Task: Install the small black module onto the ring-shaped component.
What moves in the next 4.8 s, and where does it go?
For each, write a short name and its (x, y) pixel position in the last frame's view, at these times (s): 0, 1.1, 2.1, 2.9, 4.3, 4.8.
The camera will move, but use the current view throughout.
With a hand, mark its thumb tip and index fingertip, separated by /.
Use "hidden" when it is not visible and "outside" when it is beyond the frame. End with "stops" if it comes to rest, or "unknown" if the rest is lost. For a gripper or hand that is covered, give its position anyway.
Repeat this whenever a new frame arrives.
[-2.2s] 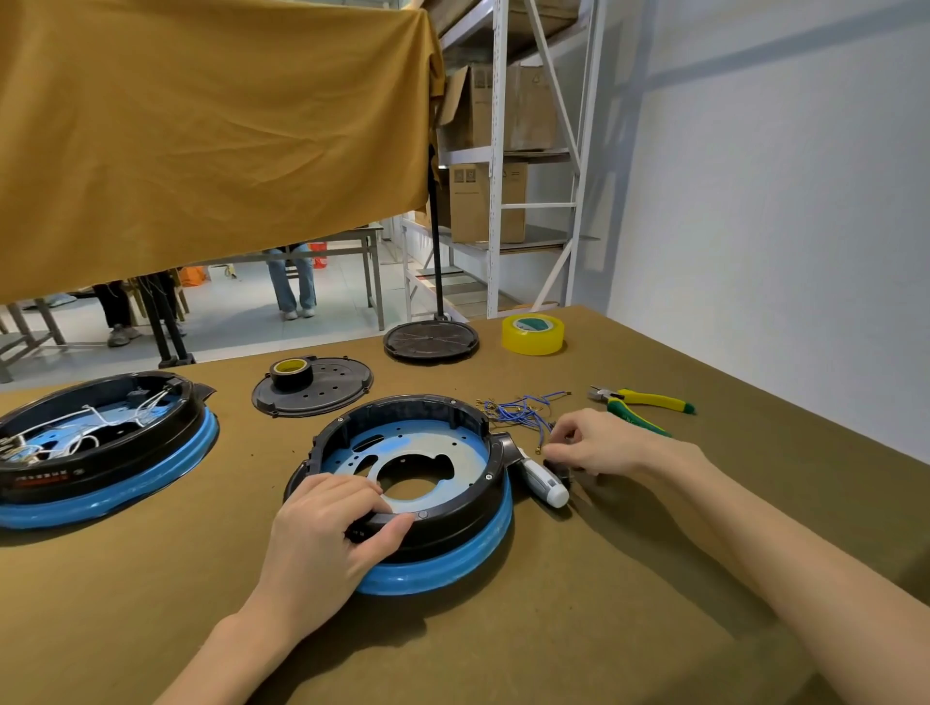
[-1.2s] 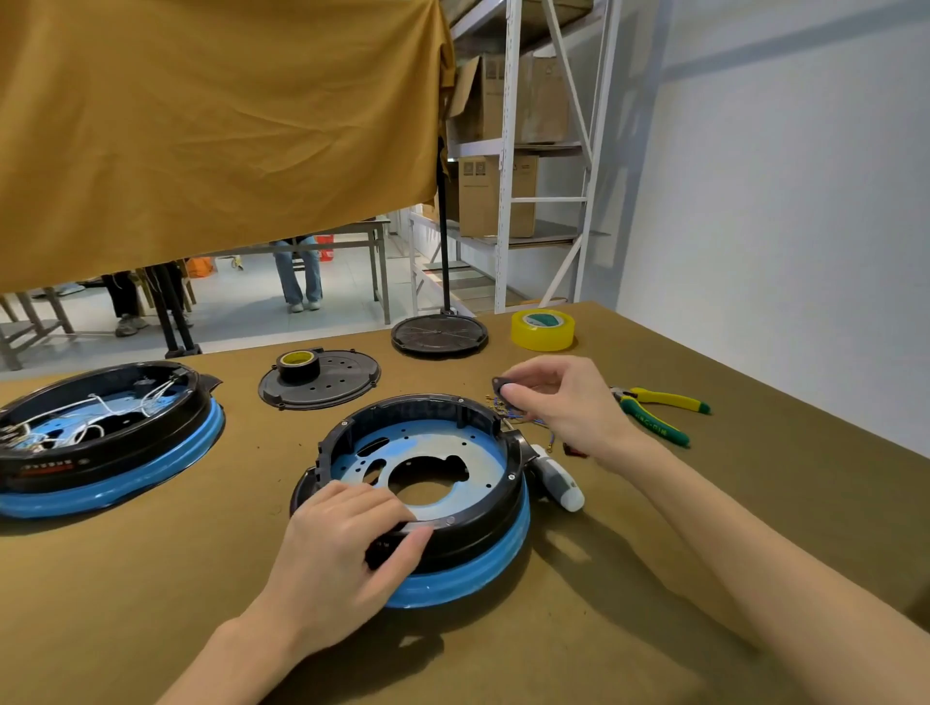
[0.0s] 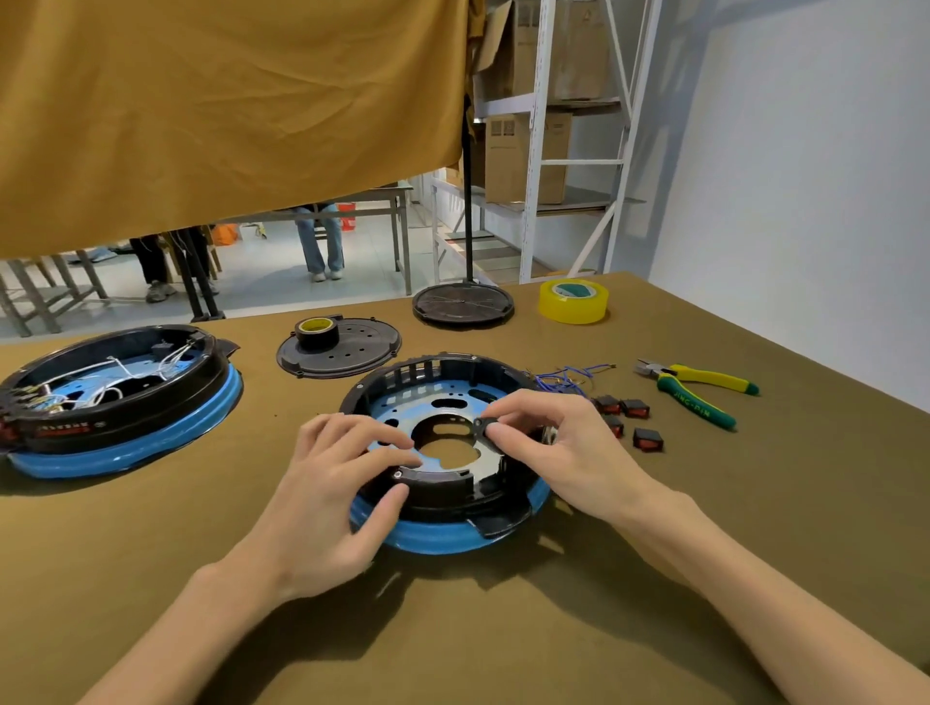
small black power socket module: (488, 432) (479, 475) (477, 468) stops
left hand: (400, 482)/(418, 464) (454, 480)/(462, 458) (458, 496)/(455, 453) (468, 490)/(460, 457) (474, 480)/(465, 456) (469, 469)/(463, 458)
right hand: (493, 425)/(477, 420) (492, 490)/(469, 459) (476, 477)/(464, 443) (482, 474)/(470, 435) (485, 472)/(473, 435) (478, 476)/(464, 441)

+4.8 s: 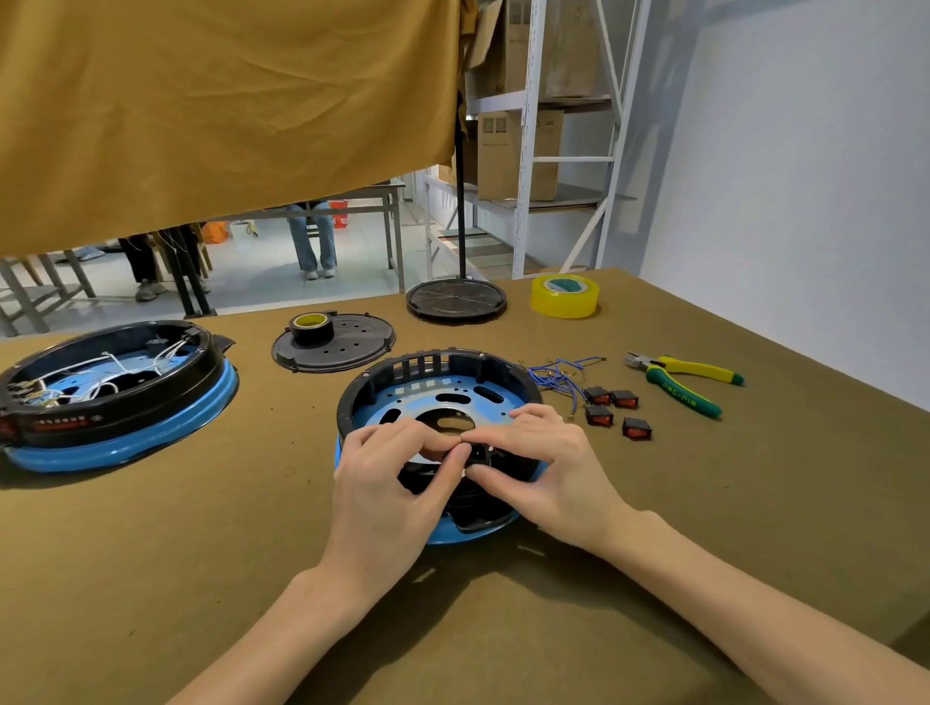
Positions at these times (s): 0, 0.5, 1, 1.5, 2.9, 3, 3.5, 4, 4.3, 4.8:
gray and white screwdriver: hidden (561, 438) (567, 346) (486, 353) (525, 372) (524, 372) (514, 369) (504, 372) (495, 372) (536, 369)
left hand: (463, 454)/(458, 445) (464, 452)/(472, 425) (460, 461)/(468, 438) (465, 481)/(450, 432) (472, 471)/(480, 432) (475, 467)/(481, 432) (472, 477)/(475, 434) (467, 484)/(453, 431) (471, 471)/(474, 439) (470, 471)/(477, 444)
right hand: (473, 462)/(459, 428) (549, 430)/(568, 418) (562, 330)/(551, 318) (444, 314)/(460, 356) (506, 337)/(512, 345) (509, 337)/(515, 343) (497, 338)/(503, 347) (471, 342)/(479, 364) (461, 348)/(472, 369) (528, 325)/(525, 345)

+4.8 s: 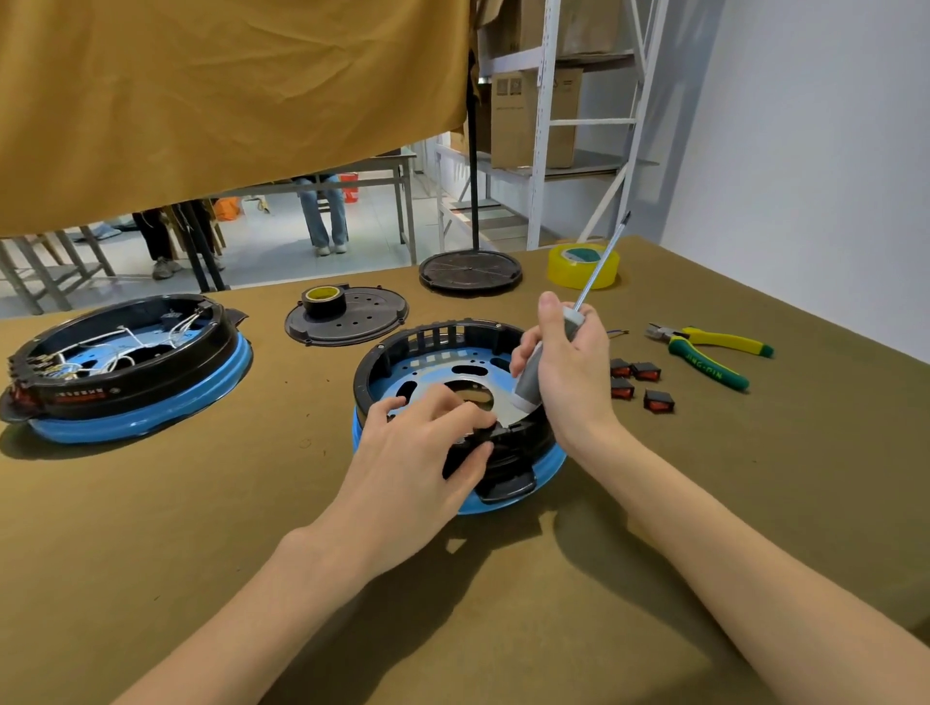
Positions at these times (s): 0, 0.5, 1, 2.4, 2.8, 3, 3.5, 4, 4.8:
black and blue ring-shaped housing: (458, 414) (458, 414) (455, 415) (463, 413) (463, 408) (458, 403) (439, 423) (446, 414) (443, 407)
small black power socket module: (498, 433) (498, 433) (498, 433) (498, 433) (474, 394) (469, 388) (503, 434) (364, 335) (364, 335)
gray and white screwdriver: (555, 339) (554, 336) (512, 345) hidden (648, 440) stops
black and red rocker switch: (622, 390) (622, 390) (622, 390) (622, 390) (622, 390) (622, 390) (622, 390) (622, 390) (575, 355)
left hand: (486, 443)/(493, 416) (481, 451)/(486, 415) (478, 456)/(478, 415) (464, 456)/(457, 439) (438, 392)/(445, 401) (431, 381)/(441, 391) (476, 461)/(498, 424) (385, 439)/(409, 422) (475, 435)/(486, 411)
right hand: (548, 292)/(544, 313) (535, 286)/(533, 310) (476, 317)/(487, 337) (507, 436)/(473, 414) (496, 369)/(477, 373) (493, 380)/(470, 375) (524, 428)/(499, 418) (505, 394)/(494, 403) (607, 378)/(629, 377)

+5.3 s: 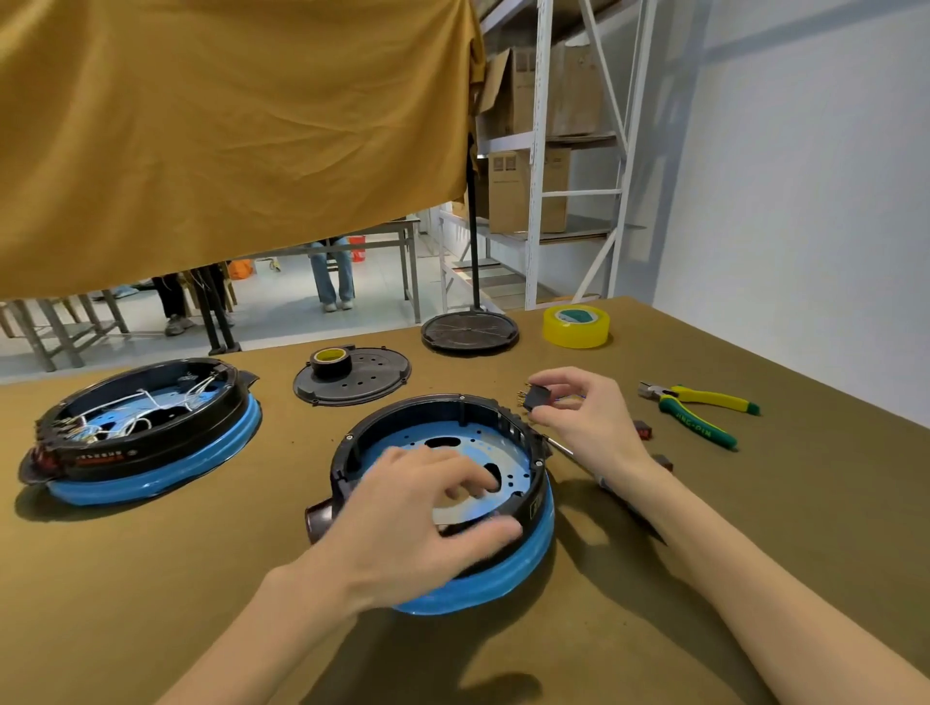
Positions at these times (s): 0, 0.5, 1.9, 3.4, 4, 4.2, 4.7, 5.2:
black and blue ring-shaped housing: (440, 499) (431, 445) (423, 450) (403, 462) stops
black and red rocker switch: (536, 397) (511, 410) (490, 466) (500, 455) (489, 461) stops
left hand: (511, 512)/(499, 487) (424, 454)/(442, 435) (472, 449)/(487, 440) (465, 447)/(469, 446) (476, 454)/(480, 462) (480, 451)/(477, 457) (478, 450)/(485, 444) (485, 446)/(493, 438)
right hand: (532, 411)/(526, 382) (509, 426)/(513, 392) (485, 474)/(471, 442) (503, 454)/(501, 437) (483, 469)/(488, 459) (486, 474)/(482, 448) (487, 465)/(480, 445) (489, 472)/(477, 440)

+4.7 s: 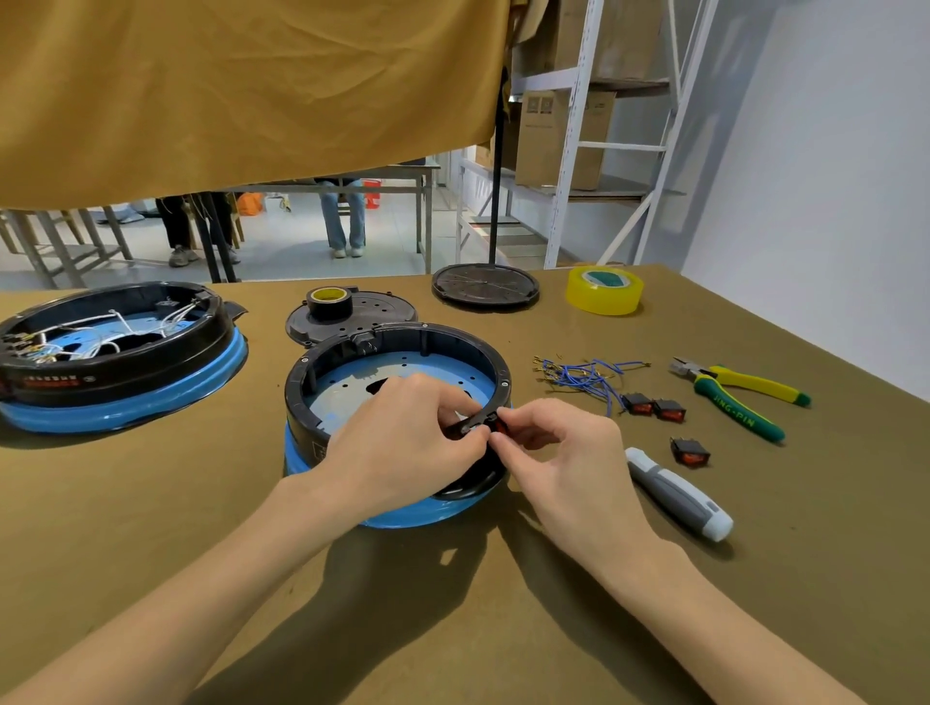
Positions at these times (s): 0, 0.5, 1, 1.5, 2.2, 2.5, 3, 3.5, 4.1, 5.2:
black and blue ring-shaped housing: (397, 422) (397, 421) (394, 421) (392, 422) (391, 423) (391, 424) (391, 423) (388, 422) (376, 423) (412, 422)
black and red rocker switch: (497, 427) (498, 432) (491, 432) (498, 434) (492, 438) (495, 440) (494, 439) (492, 438) (483, 442) (484, 449)
left hand: (489, 416)/(497, 410) (499, 413)/(508, 404) (492, 417)/(505, 399) (501, 409)/(497, 399) (495, 409)/(498, 406) (497, 407)/(497, 407) (499, 406)/(486, 415) (498, 406)/(480, 382) (492, 410)/(464, 354) (486, 452)/(428, 468)
right hand: (498, 435)/(492, 410) (500, 443)/(489, 404) (495, 443)/(488, 412) (493, 443)/(492, 401) (483, 444)/(491, 446) (483, 439)/(488, 441) (486, 440)/(485, 434) (488, 437)/(492, 442) (488, 430)/(481, 422) (495, 426)/(483, 393)

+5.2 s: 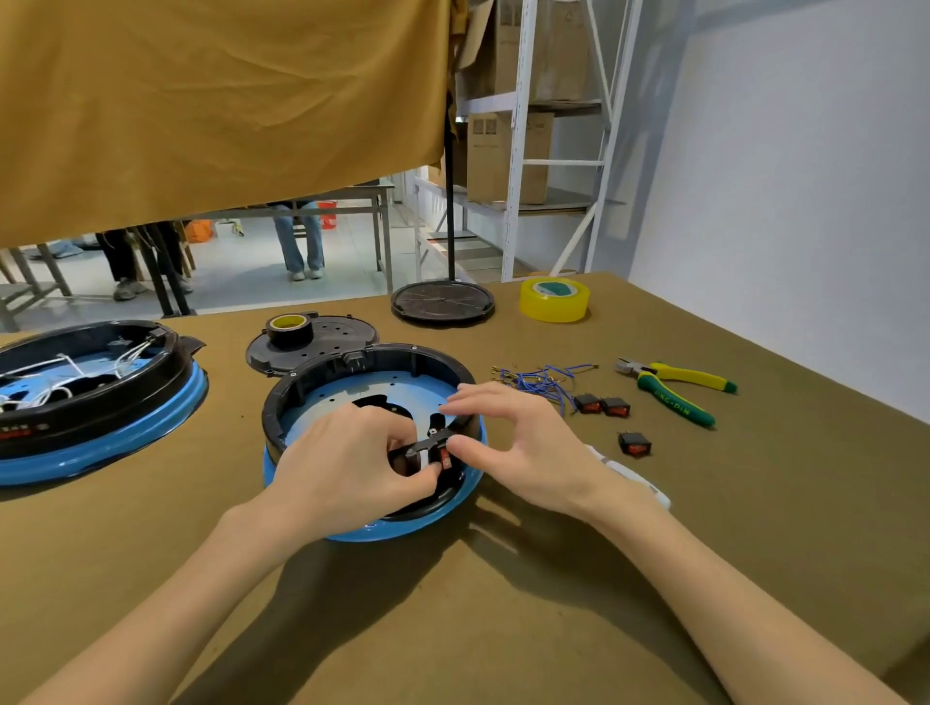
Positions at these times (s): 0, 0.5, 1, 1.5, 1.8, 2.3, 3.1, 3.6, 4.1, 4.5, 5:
black and red rocker switch: (445, 458) (461, 444) stops
black and red rocker switch: (634, 443) (566, 434) (475, 422) (467, 445) (450, 447) (454, 458) (449, 456) stops
left hand: (446, 461)/(393, 481) (457, 450)/(409, 473) (431, 475)/(442, 444) (446, 461)/(451, 437) (446, 453)/(445, 445) (445, 446)/(448, 439) (446, 444)/(466, 439) (452, 437)/(465, 435) (449, 432)/(459, 431) (449, 432)/(460, 432) (461, 432)/(460, 435)
right hand: (454, 436)/(441, 406) (617, 426)/(641, 427) (464, 428)/(476, 416) (467, 459)/(457, 428) (451, 461)/(447, 432) (457, 475)/(447, 440) (459, 471)/(442, 437) (460, 462)/(441, 442) (453, 468)/(433, 415) (454, 466)/(437, 424) (449, 470)/(433, 428)

